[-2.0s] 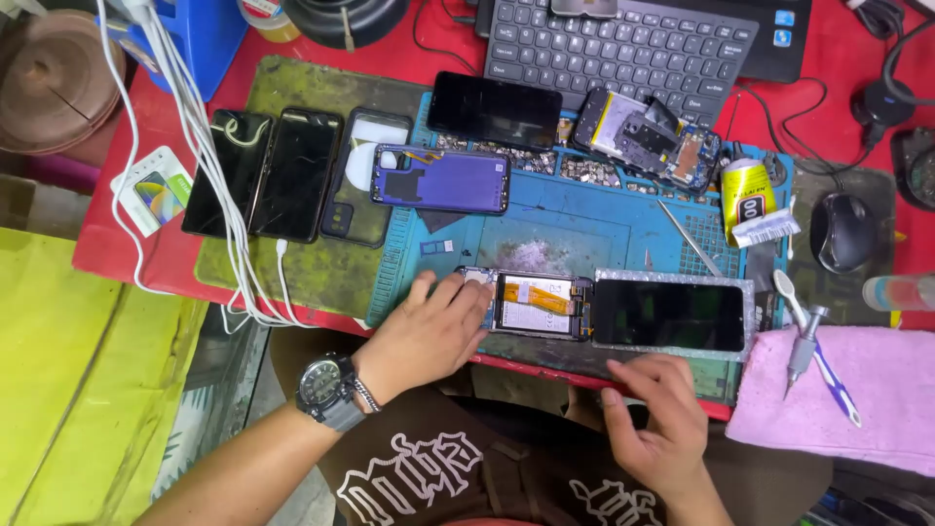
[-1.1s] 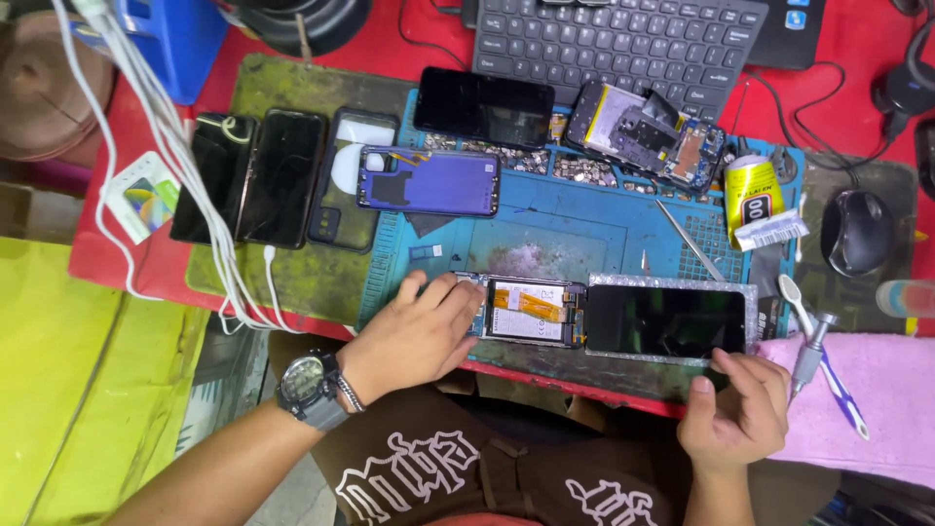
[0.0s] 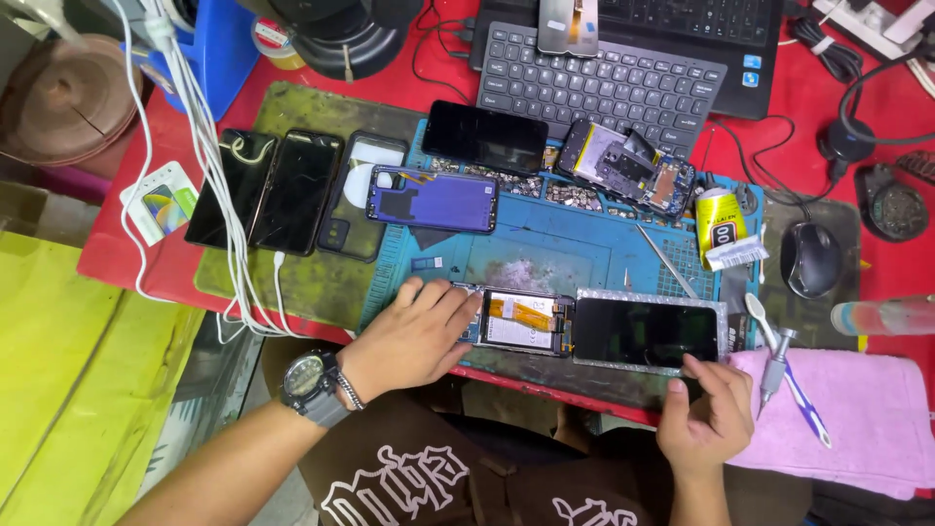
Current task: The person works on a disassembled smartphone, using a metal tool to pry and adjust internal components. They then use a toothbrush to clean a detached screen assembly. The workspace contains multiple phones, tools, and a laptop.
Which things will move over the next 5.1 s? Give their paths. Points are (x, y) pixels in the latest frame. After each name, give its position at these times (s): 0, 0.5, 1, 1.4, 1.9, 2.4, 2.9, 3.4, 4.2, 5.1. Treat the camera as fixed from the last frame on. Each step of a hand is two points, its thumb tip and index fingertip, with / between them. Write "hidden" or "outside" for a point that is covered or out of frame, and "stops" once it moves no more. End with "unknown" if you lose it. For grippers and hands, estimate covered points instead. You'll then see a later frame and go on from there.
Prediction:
small silver metal screwdriver: (774, 371) (774, 371) (774, 371) (774, 371) (774, 371) (774, 371) (779, 356) (816, 358) (592, 402) (534, 375)
left hand: (469, 348)/(477, 297) (476, 349)/(481, 294) (475, 348)/(478, 301) (476, 351)/(476, 297) (475, 349)/(480, 298) (493, 384)/(482, 294) (494, 352)/(479, 294) (492, 361)/(481, 299) (495, 363)/(482, 310) (498, 368)/(496, 307)
right hand: (677, 378)/(687, 359) (671, 377)/(680, 358) (672, 377)/(682, 359) (675, 377)/(683, 359) (606, 447)/(590, 438) (512, 430)/(502, 425) (767, 364)/(789, 353) (805, 369)/(806, 348) (591, 416)/(595, 399) (535, 379)/(537, 366)

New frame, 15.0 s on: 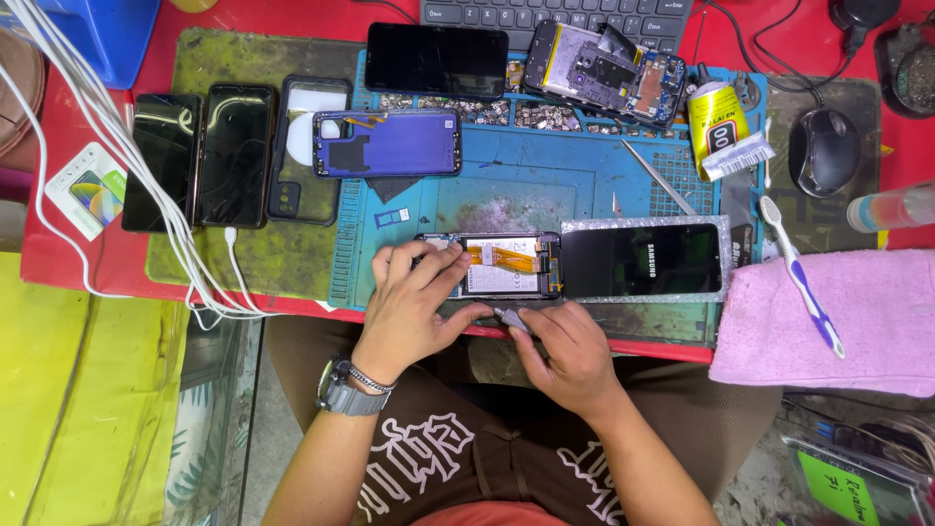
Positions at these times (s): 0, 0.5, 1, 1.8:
small silver metal screwdriver: (513, 319) (532, 333) (844, 298) hidden
right hand: (513, 328)/(515, 312) (533, 340)/(533, 326) (839, 304)/(863, 298) (791, 163)/(814, 118)

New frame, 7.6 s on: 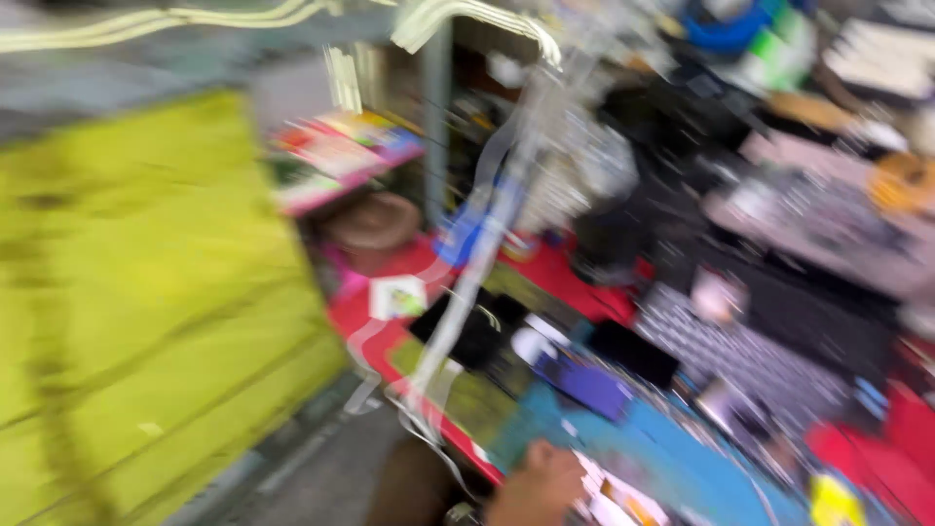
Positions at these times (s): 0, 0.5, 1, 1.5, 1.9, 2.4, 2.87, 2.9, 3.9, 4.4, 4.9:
left hand: (580, 525)/(567, 499) (615, 513)/(600, 485) (631, 518)/(615, 490) (628, 515)/(623, 481) (631, 516)/(626, 470) (628, 515)/(625, 469) (625, 515)/(622, 472) (625, 515)/(622, 472) (619, 498)/(619, 476) (616, 493)/(615, 473) (611, 487)/(615, 475)

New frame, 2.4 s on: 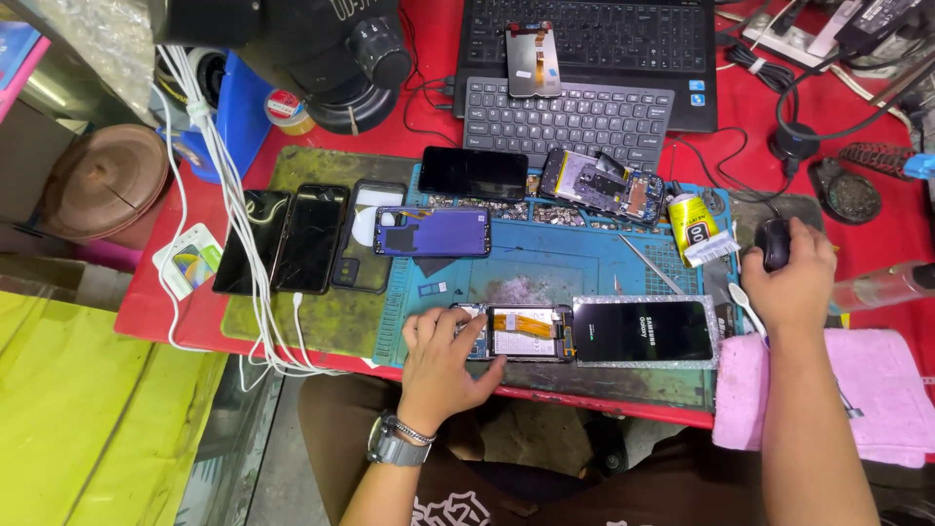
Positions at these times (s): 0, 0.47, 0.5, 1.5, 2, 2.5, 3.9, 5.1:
left hand: (501, 358)/(483, 318) (498, 359)/(482, 322) (498, 359)/(481, 322) (487, 349)/(479, 329) (483, 346)/(476, 328) (476, 344)/(476, 329) (480, 344)/(476, 327) (465, 345)/(477, 327)

